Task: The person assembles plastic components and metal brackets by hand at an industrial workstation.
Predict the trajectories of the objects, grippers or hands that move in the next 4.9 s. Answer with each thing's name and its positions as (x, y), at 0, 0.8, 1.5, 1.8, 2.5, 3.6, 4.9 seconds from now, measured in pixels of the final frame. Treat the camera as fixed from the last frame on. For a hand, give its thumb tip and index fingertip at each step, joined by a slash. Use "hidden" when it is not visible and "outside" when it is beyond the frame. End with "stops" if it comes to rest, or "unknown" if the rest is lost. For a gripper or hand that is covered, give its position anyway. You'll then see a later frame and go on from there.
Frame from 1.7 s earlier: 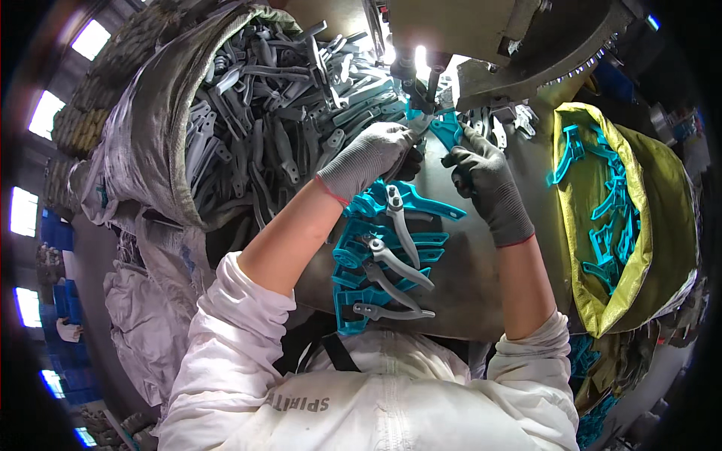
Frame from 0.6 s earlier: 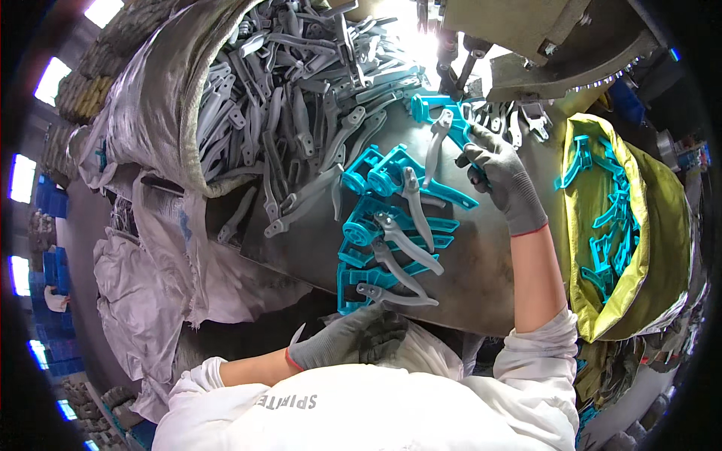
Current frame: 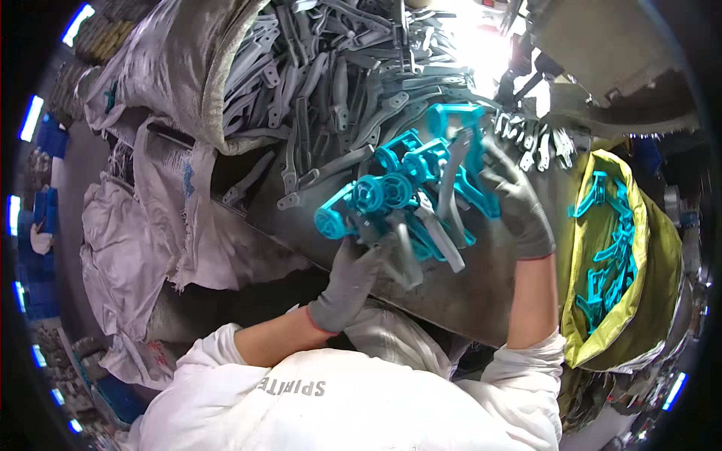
teal plastic frame: (474, 152) (214, 192) hidden hidden hidden hidden hidden
gray metal lever: (450, 180) (229, 235) hidden hidden hidden hidden hidden
bunch of teal and gray assemblies: (386, 203) (219, 246) hidden hidden hidden hidden hidden
teal plastic frame: hidden hidden hidden hidden (560, 177) (502, 136) (429, 220)
gray metal lever: hidden hidden hidden (210, 194) (476, 126) (465, 140) (429, 253)
gray metal lever: hidden hidden hidden hidden hidden (423, 109) (463, 133)
left hand: (389, 240)/(396, 229) (237, 284)/(222, 250) (251, 194)/(249, 181) (224, 188)/(225, 182) (475, 118)/(473, 134) (418, 126)/(411, 113) (467, 133)/(464, 152)
right hand: (485, 169)/(480, 143) (237, 246)/(228, 185) (396, 264)/(389, 236) (586, 234)/(593, 226) (560, 199)/(562, 172) (493, 152)/(495, 135) (585, 175)/(584, 169)

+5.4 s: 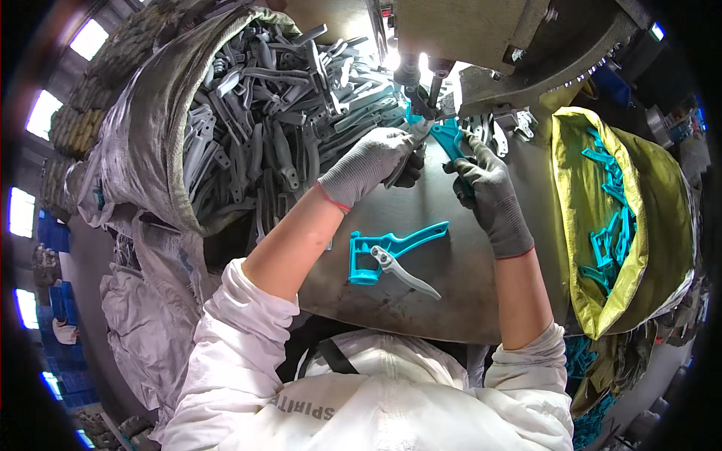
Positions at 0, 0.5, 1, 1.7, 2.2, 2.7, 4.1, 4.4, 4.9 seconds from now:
teal plastic frame: (389, 246) (389, 246) (389, 246) (389, 246) (389, 246) (389, 246) (407, 291) (368, 311) (310, 247)
gray metal lever: (403, 275) (403, 275) (403, 275) (403, 275) (403, 275) (403, 275) (419, 314) (375, 288) (284, 230)
teal plastic frame: (447, 136) (436, 145) (435, 140) (395, 235) (395, 235) (395, 235) (414, 268) (379, 244) (312, 198)
gray metal lever: (406, 149) (409, 157) (412, 163) (394, 254) (394, 254) (394, 254) (422, 291) (392, 270) (337, 230)
teal plastic frame: hidden hidden hidden hidden (565, 189) (453, 136) (436, 145) (432, 145) (335, 198)
gray metal lever: hidden hidden (349, 142) (425, 180) (396, 160) (403, 147) (412, 165) hidden hidden
left hand: (427, 129)/(422, 154) (384, 145)/(378, 137) (349, 160)/(337, 150) (421, 182)/(421, 190) (399, 160)/(404, 175) (422, 125)/(418, 147) (419, 309)/(402, 267) (392, 289)/(385, 245) (283, 237)/(307, 231)
right hand: (457, 163)/(462, 135) (445, 173)/(447, 145) (454, 168)/(454, 141) (490, 204)/(479, 179) (566, 215)/(570, 206) (463, 151)/(462, 133) (448, 171)/(447, 149) (446, 179)/(443, 149) (560, 190)/(556, 188)

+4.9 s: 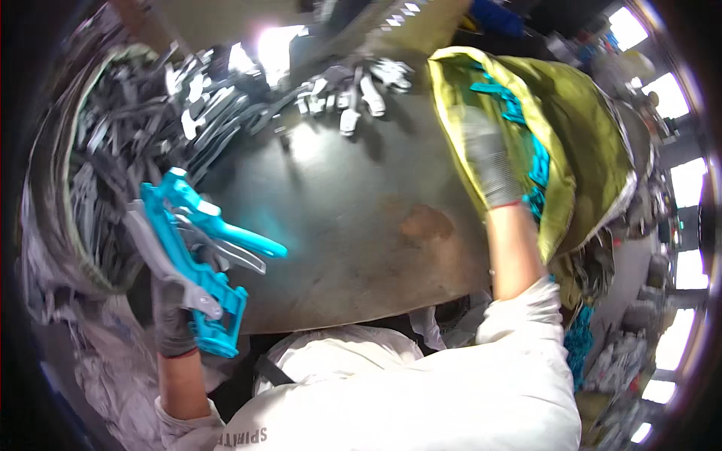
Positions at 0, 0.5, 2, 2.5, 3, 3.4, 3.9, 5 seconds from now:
teal plastic frame: (194, 276) (116, 368) hidden hidden hidden hidden hidden hidden
teal plastic frame: (186, 225) (94, 372) hidden hidden hidden hidden hidden hidden
teal plastic frame: (205, 218) (82, 373) hidden hidden hidden hidden hidden hidden
teal plastic frame: hidden hidden (343, 101) (309, 110) (311, 110) (307, 113) (302, 112) (301, 125)
gray metal lever: hidden hidden (267, 126) (265, 136) (271, 133) (269, 136) (271, 133) (286, 150)
left hand: (170, 274)/(194, 259) (97, 348)/(88, 354) (266, 133)/(277, 131) (282, 103)/(290, 135) (284, 118)/(289, 133) (281, 122)/(285, 135) (280, 123)/(284, 135) (227, 193)/(220, 182)
right hand: (449, 131)/(446, 130) (480, 144)/(479, 142) (358, 117)/(360, 100) (326, 130)/(331, 100) (325, 136)/(327, 102) (318, 139)/(321, 105) (313, 137)/(313, 106) (321, 146)/(312, 122)

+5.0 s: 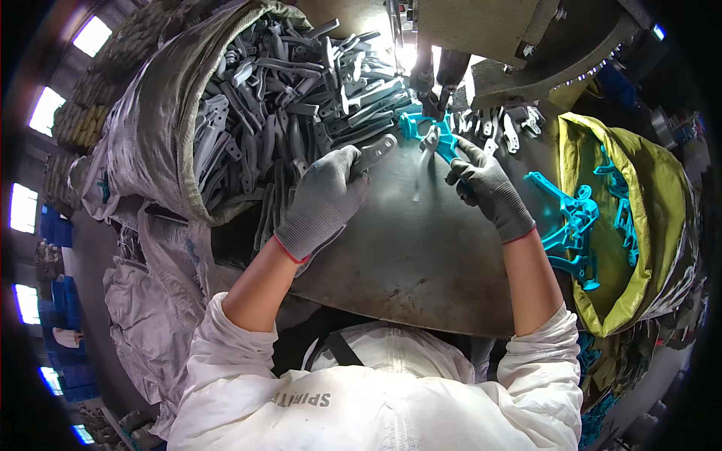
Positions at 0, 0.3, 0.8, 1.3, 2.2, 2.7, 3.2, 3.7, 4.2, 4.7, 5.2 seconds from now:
teal plastic frame: (443, 140) (445, 139) (361, 237) stops
gray metal lever: (425, 158) (404, 199) (366, 269) stops
teal plastic frame: (566, 203) (566, 203) (563, 206) (454, 128) (446, 133) (455, 138) (397, 244) stops
gray metal lever: (367, 159) (418, 135) (412, 147) (418, 139) (425, 153) (402, 206) (378, 258) stops
teal plastic frame: (571, 233) (571, 233) (571, 233) (571, 233) (571, 233) (571, 233) (572, 247) (457, 127) (445, 136) (452, 131) (442, 141)
gray metal lever: hidden hidden hidden hidden (315, 235) (397, 158) (405, 177) (417, 137) (419, 145) (420, 144) (419, 158)
gray metal lever: hidden hidden hidden hidden hidden hidden hidden hidden hidden (299, 107) (302, 123)
left hand: (363, 177)/(356, 164) (409, 168)/(411, 167) (412, 149)/(415, 172) (431, 125)/(430, 143) (309, 242)/(303, 235) (391, 180)/(385, 169) (406, 174)/(411, 185) (429, 127)/(430, 143) (412, 131)/(404, 137) (294, 113)/(301, 101) (292, 127)/(303, 114)
right hand: (454, 165)/(449, 140) (453, 169)/(451, 140) (556, 186)/(552, 184) (460, 158)/(463, 132) (463, 158)/(460, 134) (455, 174)/(451, 141) (569, 227)/(566, 226) (472, 151)/(473, 128) (455, 159)/(458, 135) (461, 153)/(464, 130) (455, 166)/(451, 141)

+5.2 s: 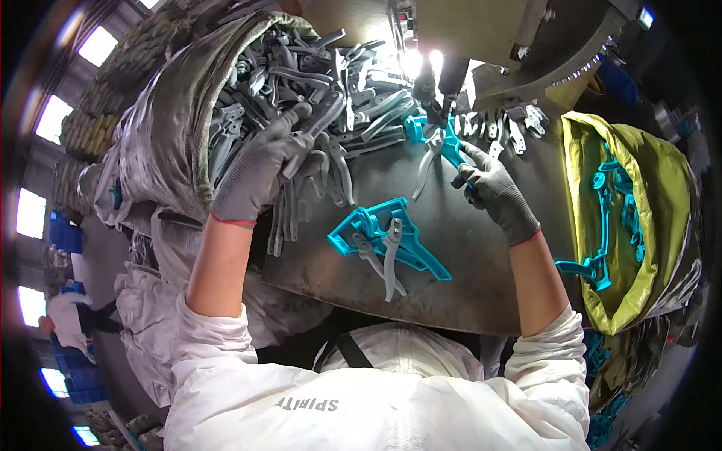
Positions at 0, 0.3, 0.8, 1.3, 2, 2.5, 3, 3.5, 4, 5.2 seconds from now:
teal plastic frame: (368, 235) (368, 235) (368, 235) (368, 235) (368, 235) (348, 260) (352, 268) (321, 294) (185, 273) hidden
gray metal lever: (377, 265) (377, 265) (377, 265) (377, 265) (377, 265) (349, 251) (322, 238) (290, 257) hidden hidden
teal plastic frame: (407, 237) (407, 237) (407, 237) (407, 237) (407, 237) (381, 265) (356, 236) (310, 259) (182, 267) hidden
gray metal lever: (390, 258) (390, 258) (390, 258) (390, 258) (390, 258) (369, 284) (324, 230) (290, 259) hidden hidden
teal plastic frame: (449, 144) (448, 141) (395, 212) (395, 212) (395, 212) (395, 212) (386, 220) (354, 227) (189, 260) hidden
gray metal lever: (428, 161) (413, 186) (385, 232) (385, 232) (385, 232) (385, 232) (377, 212) hidden hidden hidden
teal plastic frame: (587, 271) (587, 271) (582, 279) (466, 130) (451, 139) (447, 146) (412, 186) (308, 233) hidden hidden
gray metal lever: (315, 130) (416, 138) (414, 155) (424, 144) (425, 155) (431, 163) (412, 197) hidden hidden hidden
left hand: (306, 134)/(315, 121) (404, 153)/(411, 164) (413, 158)/(422, 169) (435, 134)/(436, 145) (345, 247)/(355, 208) (365, 272)/(383, 252) (354, 244)/(373, 237) (312, 297)/(329, 247) (206, 284)/(202, 279) (400, 208)/(401, 173)
right hand: (462, 168)/(458, 145) (459, 167)/(454, 143) (576, 268)/(578, 270) (477, 149)/(474, 129) (458, 159)/(462, 135) (461, 169)/(460, 147) (427, 216)/(423, 190) (354, 296)/(352, 263) (455, 243)/(452, 202) (588, 210)/(598, 190)

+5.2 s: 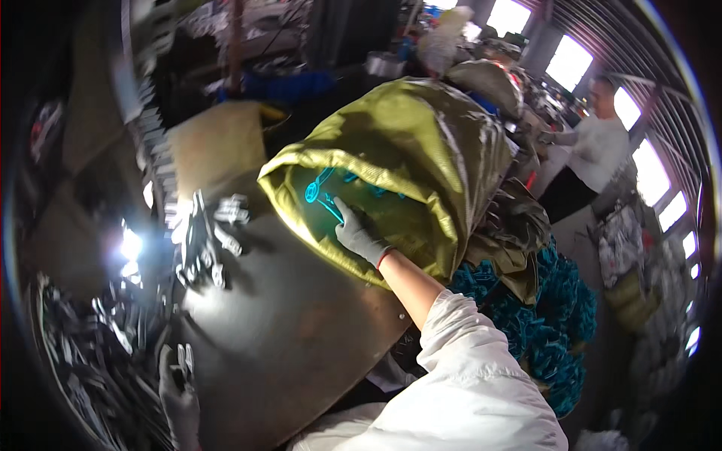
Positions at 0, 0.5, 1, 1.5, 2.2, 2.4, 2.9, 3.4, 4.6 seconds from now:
gray metal lever: (184, 363) (276, 346) (345, 255) (341, 267) (326, 306) (324, 301) (305, 300) (298, 302) (168, 318)
yellow-green woven sack: (384, 175) (392, 171) (392, 162) (401, 163) (373, 190) (367, 194) (375, 204) (365, 198) (361, 192)
heap of teal plastic frames: (344, 192) (344, 192) (385, 191) (369, 202) (337, 232) (339, 231) (306, 239) (314, 238) (274, 249)
left hand: (194, 377)/(176, 351) (274, 348)/(278, 329) (333, 257)/(339, 243) (330, 267)/(334, 257) (313, 302)/(322, 286) (312, 298)/(319, 279) (294, 301)/(296, 277) (285, 306)/(288, 280) (173, 335)/(186, 339)
right hand: (341, 224)/(337, 200) (446, 154)/(449, 145) (435, 157)/(440, 149) (415, 169)/(422, 159) (439, 188)/(442, 171) (420, 207)/(426, 183) (359, 243)/(363, 202) (396, 170)/(388, 158) (324, 202)/(321, 190)

